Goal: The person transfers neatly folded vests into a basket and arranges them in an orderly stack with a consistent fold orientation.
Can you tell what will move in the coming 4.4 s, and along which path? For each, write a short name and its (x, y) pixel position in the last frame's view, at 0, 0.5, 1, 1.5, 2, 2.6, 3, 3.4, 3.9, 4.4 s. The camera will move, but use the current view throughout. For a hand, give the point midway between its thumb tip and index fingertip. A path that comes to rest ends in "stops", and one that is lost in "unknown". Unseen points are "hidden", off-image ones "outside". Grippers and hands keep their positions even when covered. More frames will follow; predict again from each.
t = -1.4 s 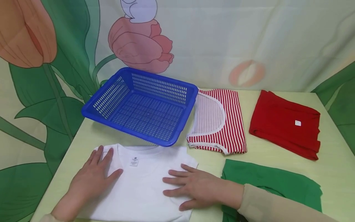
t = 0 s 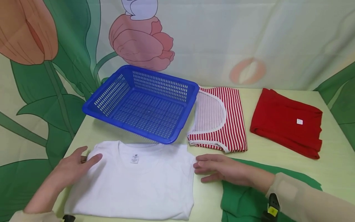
left hand: (98, 147) (98, 146) (98, 147) (101, 149) (101, 146) (105, 148) (106, 147) (105, 147) stops
right hand: (193, 156) (190, 158) (187, 162) (184, 166) (179, 163) (177, 163) (176, 164) (175, 163) stops

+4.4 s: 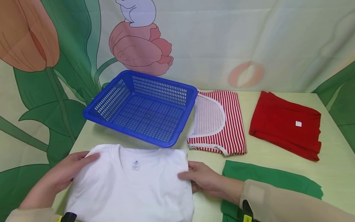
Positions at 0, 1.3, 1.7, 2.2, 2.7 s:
white folded vest: (133, 186) (124, 180) (122, 161) (124, 139) (130, 116)
left hand: (104, 150) (91, 131) (84, 114) (90, 93) (99, 78)
right hand: (173, 165) (179, 158) (182, 145) (181, 127) (175, 110)

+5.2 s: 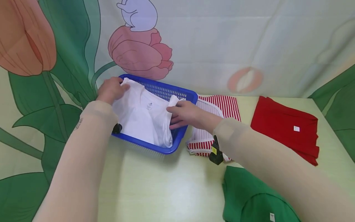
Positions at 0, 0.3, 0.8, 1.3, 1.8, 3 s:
left hand: (127, 86) (127, 86) (123, 88) (135, 102) (135, 103) (158, 88)
right hand: (165, 109) (174, 105) (170, 103) (154, 126) (159, 128) (186, 104)

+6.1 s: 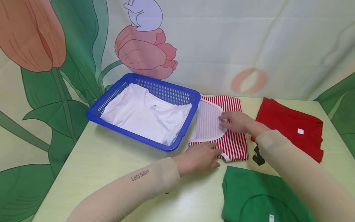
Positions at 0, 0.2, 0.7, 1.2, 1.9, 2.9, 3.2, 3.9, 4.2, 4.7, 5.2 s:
left hand: (212, 153) (212, 153) (210, 152) (206, 151) (217, 152) (218, 155) (214, 155) (198, 140) (193, 147) (195, 152) (196, 149)
right hand: (211, 120) (211, 121) (214, 122) (215, 124) (214, 114) (218, 119) (219, 121) (224, 103) (228, 103) (234, 104) (234, 105)

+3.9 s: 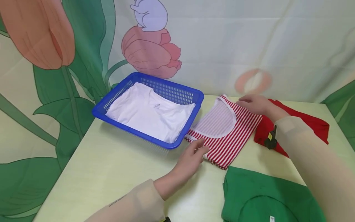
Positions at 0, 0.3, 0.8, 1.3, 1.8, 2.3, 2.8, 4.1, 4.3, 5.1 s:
left hand: (200, 139) (195, 146) (197, 151) (198, 148) (200, 148) (201, 146) (204, 144) (207, 138) stops
right hand: (227, 104) (232, 103) (238, 104) (237, 106) (235, 105) (233, 105) (230, 107) (227, 111) (226, 111) (228, 108)

